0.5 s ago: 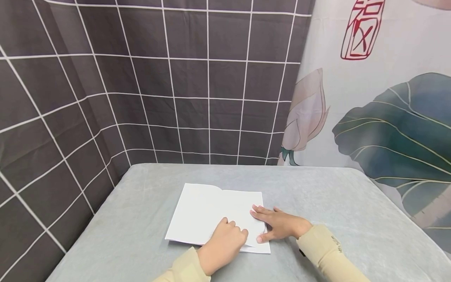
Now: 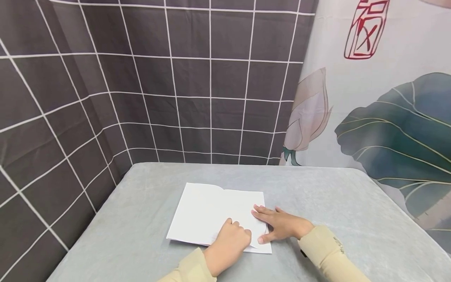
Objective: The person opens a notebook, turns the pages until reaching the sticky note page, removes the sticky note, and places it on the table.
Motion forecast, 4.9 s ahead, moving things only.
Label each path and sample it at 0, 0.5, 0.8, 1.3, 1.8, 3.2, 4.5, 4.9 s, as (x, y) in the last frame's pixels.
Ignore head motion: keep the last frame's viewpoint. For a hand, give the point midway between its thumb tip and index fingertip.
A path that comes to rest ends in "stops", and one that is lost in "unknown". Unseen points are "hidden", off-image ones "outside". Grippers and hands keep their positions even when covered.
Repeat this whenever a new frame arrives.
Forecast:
left hand: (247, 242) (245, 236) (242, 228) (225, 219) (213, 201) (190, 194) (180, 207) (180, 208)

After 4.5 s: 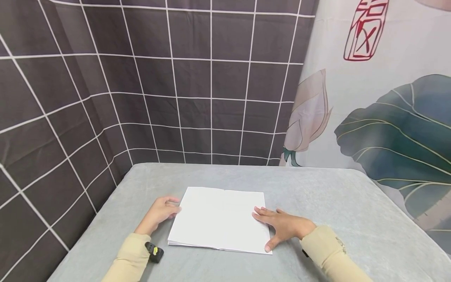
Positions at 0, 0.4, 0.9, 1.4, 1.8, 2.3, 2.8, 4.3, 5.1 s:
left hand: (181, 207) (180, 208) (181, 209) (183, 205) (203, 206) (233, 226) (248, 244) stops

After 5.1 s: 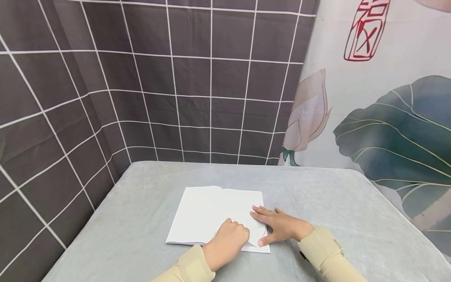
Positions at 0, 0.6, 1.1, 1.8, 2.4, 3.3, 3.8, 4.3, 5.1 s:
left hand: (246, 241) (242, 231) (229, 224) (217, 199) (200, 197) (181, 210) (180, 215) stops
right hand: (258, 230) (263, 222) (266, 219) (261, 223) unknown

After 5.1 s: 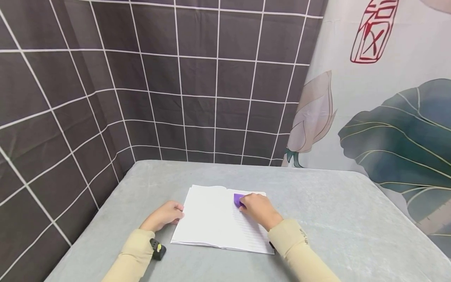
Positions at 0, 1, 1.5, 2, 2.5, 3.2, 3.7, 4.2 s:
purple sticky note: (240, 201) (246, 199) (251, 196) (255, 195) (267, 193) (281, 191) (286, 195) (286, 197)
right hand: (245, 209) (251, 202) (258, 199) (264, 196) (275, 194) (288, 193) (295, 201) (293, 206)

